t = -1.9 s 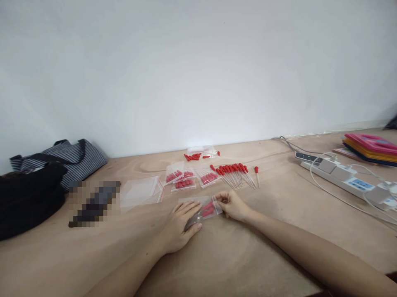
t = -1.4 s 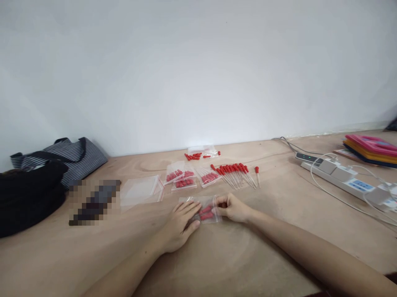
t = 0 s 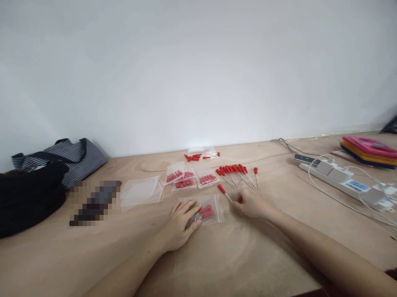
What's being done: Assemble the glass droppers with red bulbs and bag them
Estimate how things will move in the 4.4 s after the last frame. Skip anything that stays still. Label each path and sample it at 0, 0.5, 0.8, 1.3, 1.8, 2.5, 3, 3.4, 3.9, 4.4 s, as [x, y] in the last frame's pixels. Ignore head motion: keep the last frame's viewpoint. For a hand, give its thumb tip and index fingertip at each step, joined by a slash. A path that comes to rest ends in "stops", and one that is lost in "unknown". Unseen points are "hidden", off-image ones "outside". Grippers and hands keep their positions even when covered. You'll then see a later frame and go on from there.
glass dropper with red bulb: [226, 195] [224, 194] [238, 195] [231, 189] [209, 201] [203, 207] [203, 207] [203, 207] hidden hidden
glass dropper with red bulb: [224, 177] [224, 177] [224, 177] [224, 177] [224, 177] [224, 177] [221, 174] [236, 186] [221, 194] [206, 204]
right hand: [234, 203]/[239, 207] [228, 198]/[224, 195] [236, 186]/[233, 177] [233, 185]/[237, 181] [212, 198]/[215, 197] [228, 181]/[224, 179] [224, 178]/[221, 174] [234, 182]/[243, 169] [224, 189]/[228, 188] [212, 204]/[214, 205]

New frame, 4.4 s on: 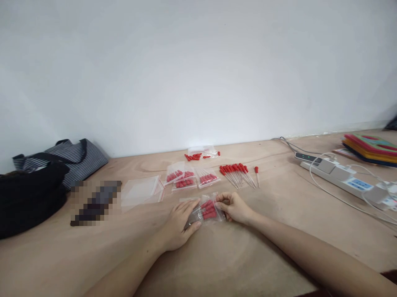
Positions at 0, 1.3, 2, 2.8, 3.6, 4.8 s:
glass dropper with red bulb: [226, 176] [224, 174] [229, 189] [224, 189] [211, 198] [203, 201]
right hand: [213, 204]/[215, 205] [228, 180]/[223, 169] [230, 186]/[237, 185] [225, 186]/[227, 189] [215, 196]/[214, 197] [208, 195]/[209, 196]

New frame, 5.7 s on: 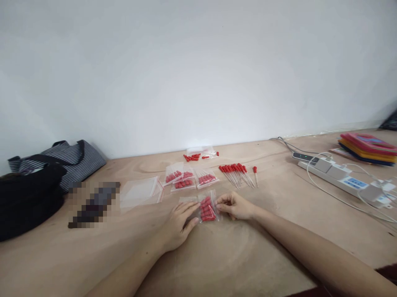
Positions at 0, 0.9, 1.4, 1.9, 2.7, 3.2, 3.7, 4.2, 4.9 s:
clear zip bag with droppers: [201, 208] [214, 205] [214, 203] [212, 200] [212, 198] [211, 199] [211, 198] [213, 198] [214, 196]
left hand: [196, 219]/[203, 206] [208, 223]/[207, 222] [212, 227]/[207, 215] [202, 212]/[204, 214] [206, 211]/[208, 212] [216, 211]/[215, 216] [211, 212]/[214, 214] [210, 210]/[211, 213] [204, 208]/[208, 209]
right hand: [214, 208]/[216, 213] [227, 222]/[218, 210] [230, 209]/[227, 210] [230, 207]/[229, 209] [229, 207]/[228, 211] [221, 209]/[226, 214] [224, 209]/[224, 214] [224, 207]/[222, 211] [227, 203]/[225, 206]

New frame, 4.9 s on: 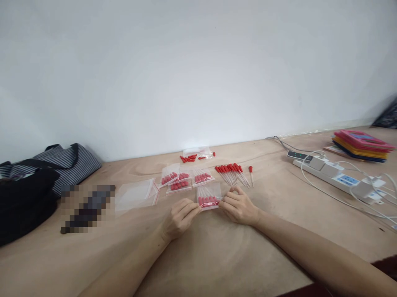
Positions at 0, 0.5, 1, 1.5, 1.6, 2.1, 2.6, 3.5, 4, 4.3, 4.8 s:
clear zip bag with droppers: [209, 197] [208, 198] [209, 197] [207, 200] [210, 200] [223, 184] [199, 176] stops
clear zip bag: hidden hidden hidden hidden hidden hidden [135, 196] [133, 207] [188, 215] [189, 211] [186, 210]
left hand: [199, 210]/[203, 210] [204, 211]/[207, 214] [206, 211]/[210, 213] [198, 213]/[201, 217] [202, 217]/[201, 221] [196, 210]/[199, 202] [193, 210]/[194, 203] [155, 228]/[152, 216] [192, 234]/[201, 213] [200, 226]/[201, 203] [202, 223]/[202, 203]
right hand: [223, 204]/[220, 207] [219, 206]/[218, 211] [212, 210]/[214, 213] [217, 209]/[218, 212] [217, 212]/[222, 215] [239, 180]/[240, 182] [208, 176]/[207, 178] [223, 200]/[220, 201] [220, 208]/[216, 208] [217, 220]/[209, 216] [214, 224]/[206, 220]

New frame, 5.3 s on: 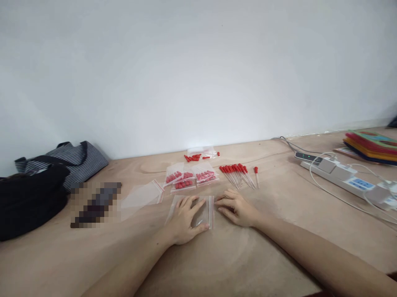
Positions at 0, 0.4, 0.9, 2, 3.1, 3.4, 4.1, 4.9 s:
clear zip bag: [193, 211] [192, 211] [192, 211] [197, 208] [198, 208] [198, 208] [203, 209] [205, 210]
glass dropper with red bulb: hidden hidden [226, 175] [226, 175] [226, 190] [212, 202] [206, 212] [206, 212]
glass dropper with red bulb: hidden hidden hidden hidden hidden hidden [248, 175] [242, 169]
left hand: [208, 227]/[206, 201] [208, 226]/[206, 201] [208, 226]/[209, 202] [203, 222]/[204, 198] [206, 221]/[204, 198] [206, 221]/[205, 199] [200, 224]/[202, 207] [201, 225]/[203, 209]
right hand: [221, 209]/[214, 208] [220, 212]/[211, 210] [218, 215]/[210, 211] [221, 193]/[219, 194] [227, 185]/[232, 181] [217, 202]/[217, 198] [221, 202]/[220, 206] [241, 175]/[241, 163]

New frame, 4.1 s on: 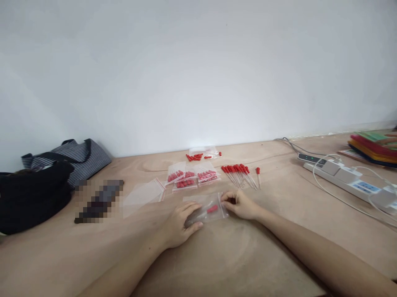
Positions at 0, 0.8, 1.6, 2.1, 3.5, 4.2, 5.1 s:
glass dropper with red bulb: [250, 176] [244, 170] [244, 184] [221, 201] [205, 209] [205, 209] hidden
glass dropper with red bulb: hidden hidden hidden [250, 175] [244, 171] [231, 199] [204, 208]
right hand: [222, 202]/[221, 206] [243, 176]/[243, 163] [242, 181]/[250, 175] [226, 197]/[229, 196] [241, 170]/[244, 161] [231, 194]/[239, 192] [225, 197]/[227, 199]

